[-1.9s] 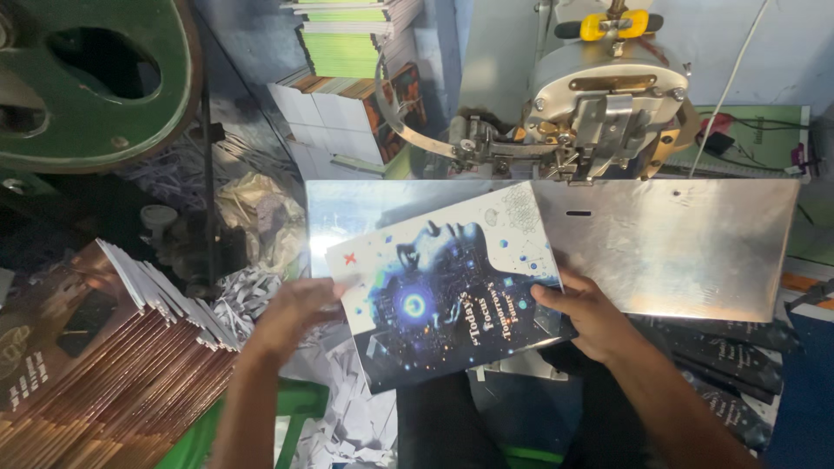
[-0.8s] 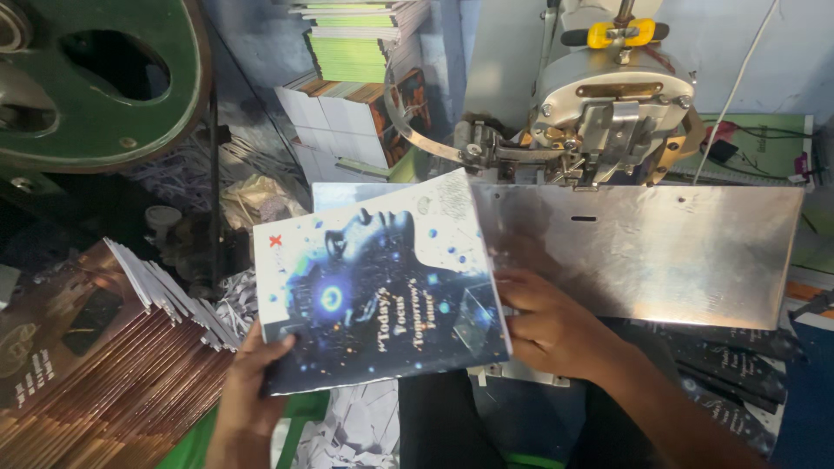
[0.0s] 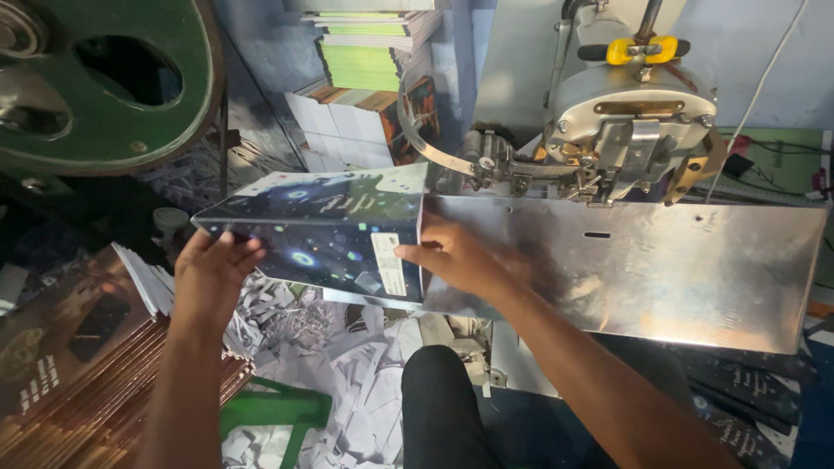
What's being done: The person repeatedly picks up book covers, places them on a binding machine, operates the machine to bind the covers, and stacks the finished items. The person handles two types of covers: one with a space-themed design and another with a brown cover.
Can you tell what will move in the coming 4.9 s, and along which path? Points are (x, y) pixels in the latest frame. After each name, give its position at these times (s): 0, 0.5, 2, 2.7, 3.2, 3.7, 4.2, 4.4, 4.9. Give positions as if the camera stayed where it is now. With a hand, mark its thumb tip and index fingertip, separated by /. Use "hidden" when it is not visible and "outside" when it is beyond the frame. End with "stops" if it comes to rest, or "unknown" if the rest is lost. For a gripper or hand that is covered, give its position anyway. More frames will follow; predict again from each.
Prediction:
space-themed booklet: (326, 237) (382, 246) (538, 255) (549, 261) (573, 261) (607, 260) (615, 261) (633, 266) (668, 266)
left hand: (228, 234)/(232, 220) (309, 204)/(309, 204) (462, 212)/(452, 213) (474, 213)/(457, 226) (494, 222)/(492, 204) (521, 230)/(523, 207) (527, 231)/(532, 207) (547, 238)/(551, 212) (570, 239)/(580, 215)
right hand: (400, 254)/(396, 245) (451, 219)/(455, 231) (626, 224)/(672, 217) (639, 234)/(651, 193) (666, 238)/(680, 198) (701, 234)/(713, 191) (704, 233)/(721, 193) (655, 220)/(671, 197) (634, 230)/(651, 188)

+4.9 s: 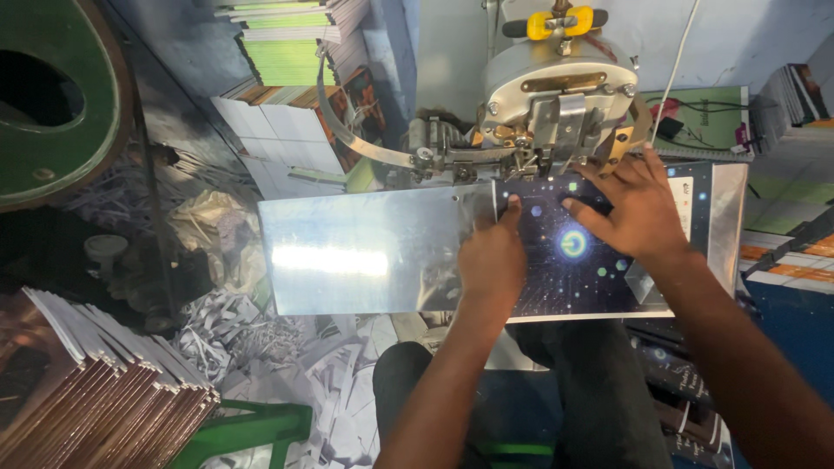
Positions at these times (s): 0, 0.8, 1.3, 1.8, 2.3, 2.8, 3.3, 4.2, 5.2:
space-themed booklet: (602, 242) (616, 242) (671, 239) (785, 231) outside outside (745, 354) (745, 354) hidden
left hand: (511, 226)/(519, 200) (523, 237)/(528, 202) (528, 243)/(534, 204) (533, 249)/(534, 228) (546, 259)/(537, 242) (550, 263)/(540, 242) (547, 262)/(539, 244) (531, 262)/(528, 229) (307, 315)/(281, 279)
right hand: (569, 210)/(580, 166) (587, 211)/(593, 169) (663, 218)/(662, 159) (787, 214)/(799, 182) outside outside/(816, 270) (791, 320)/(809, 275) (613, 243)/(615, 211) (357, 264)/(338, 237)

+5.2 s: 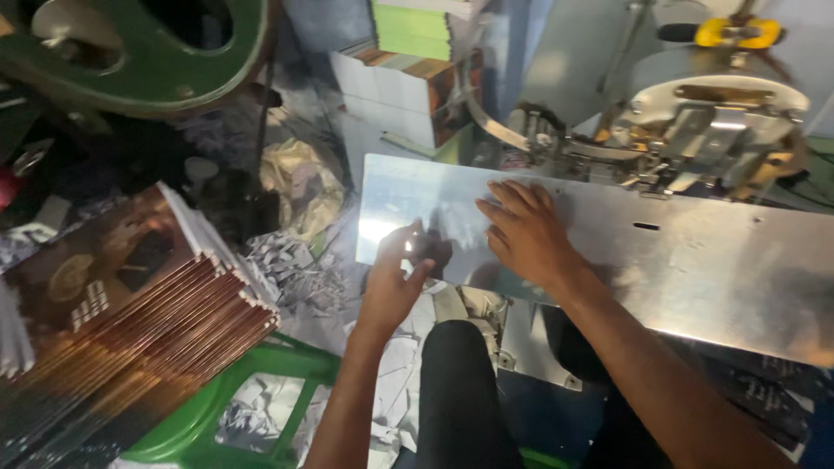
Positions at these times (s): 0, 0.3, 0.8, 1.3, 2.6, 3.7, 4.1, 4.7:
stack of brown and dark booklets: (10, 336) (10, 336) (10, 336) (10, 336) outside outside outside outside
left hand: (428, 267)/(414, 226) (338, 258)/(309, 221) (242, 261)/(195, 230) (212, 277)/(171, 250) outside outside outside outside
right hand: (490, 235)/(481, 204) (437, 238)/(424, 208) (324, 252)/(304, 223) (244, 265)/(208, 237) (241, 250)/(216, 228) stops

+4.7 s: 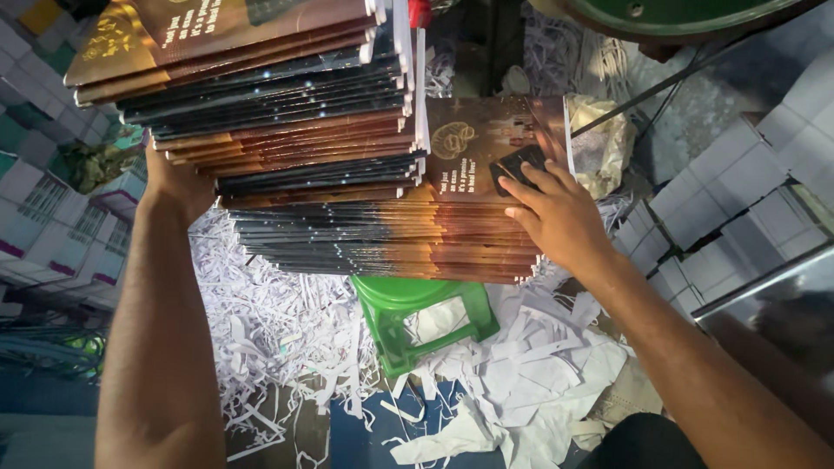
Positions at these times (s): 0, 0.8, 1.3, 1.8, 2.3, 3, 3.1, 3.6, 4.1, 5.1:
brown booklet: (215, 26) (226, 20) (309, 21) (375, 16) (383, 12) (386, 15) (381, 14) (417, 28) (459, 74) (715, 289)
stack of brown and dark booklets: (261, 104) (272, 106) (337, 107) (385, 105) (398, 96) (410, 108) (408, 108) (436, 124) stops
left hand: (209, 142)/(224, 129) (190, 126)/(214, 117) (269, 143)/(273, 124) (286, 117)/(319, 112) (290, 124)/(329, 125) (347, 61)/(322, 9) (396, 84)/(357, 10) (400, 78)/(403, 56) (449, 162)/(469, 126) (764, 243)/outside
right hand: (510, 214)/(505, 180) (508, 214)/(503, 182) (488, 222)/(525, 151) (483, 222)/(531, 152) (480, 217)/(510, 159) (535, 187)/(545, 142) (552, 169)/(560, 128) outside/(575, 43) (605, 99)/(588, 85) outside

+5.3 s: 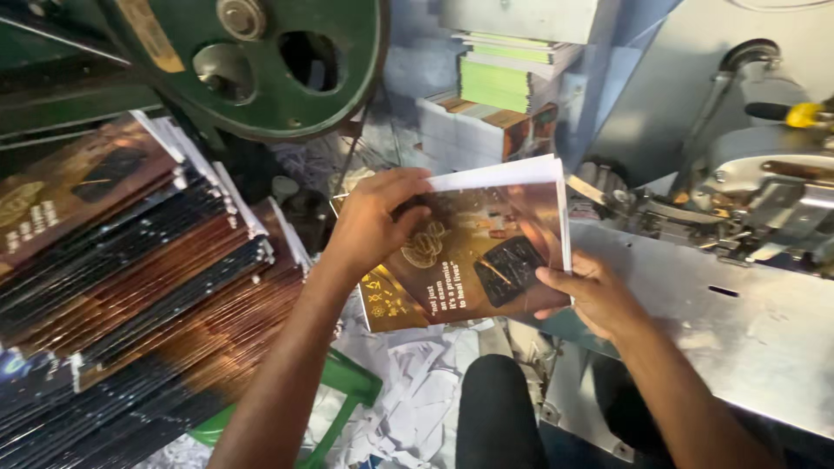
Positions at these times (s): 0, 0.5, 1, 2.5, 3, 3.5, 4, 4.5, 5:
brown booklet: (456, 248) (465, 260) (452, 255) (465, 251) (513, 274) (579, 290) (635, 309) (662, 314) (668, 320)
left hand: (426, 212)/(428, 186) (364, 216)/(376, 222) (387, 308)/(388, 290) (392, 197)/(396, 192) (447, 209)/(440, 199) (505, 223)/(495, 225) (554, 241)/(540, 236) (577, 242)/(562, 241) (581, 249)/(579, 244)
right hand: (546, 273)/(535, 250) (554, 288)/(541, 271) (541, 283)/(531, 263) (543, 245)/(535, 238) (588, 261)/(601, 290) (671, 278)/(683, 306) (740, 311)/(782, 322) (772, 325)/(803, 275) (774, 329)/(807, 277)

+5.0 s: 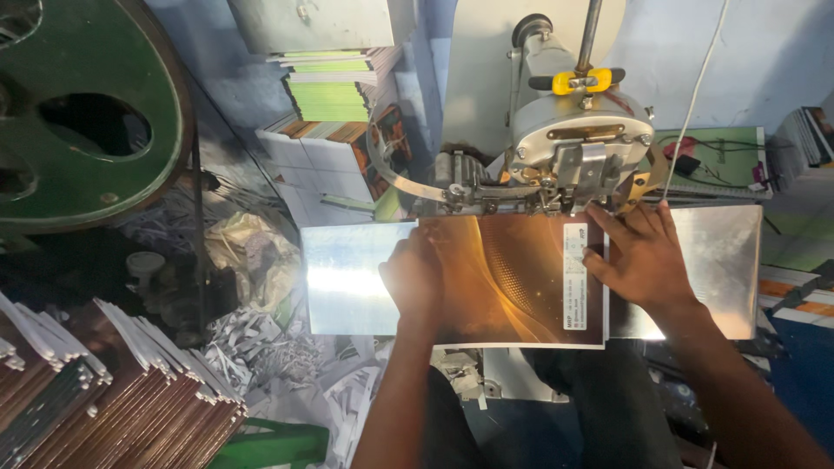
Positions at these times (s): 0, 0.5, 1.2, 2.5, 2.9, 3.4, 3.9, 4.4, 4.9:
brown booklet: (513, 281) (551, 281) (575, 281) (633, 279) (641, 279) (729, 274) (803, 281) outside (785, 335)
left hand: (428, 243)/(426, 238) (464, 257)/(465, 236) (485, 256)/(488, 235) (541, 257)/(541, 235) (552, 275)/(549, 234) (565, 285)/(553, 235) (569, 286)/(556, 236) (567, 292)/(557, 239) (568, 293)/(558, 239)
right hand: (588, 260)/(595, 209) (627, 261)/(636, 210) (649, 245)/(660, 207) (607, 235)/(609, 207) (640, 255)/(625, 209) (740, 242)/(734, 206) outside outside (818, 376)/(801, 335)

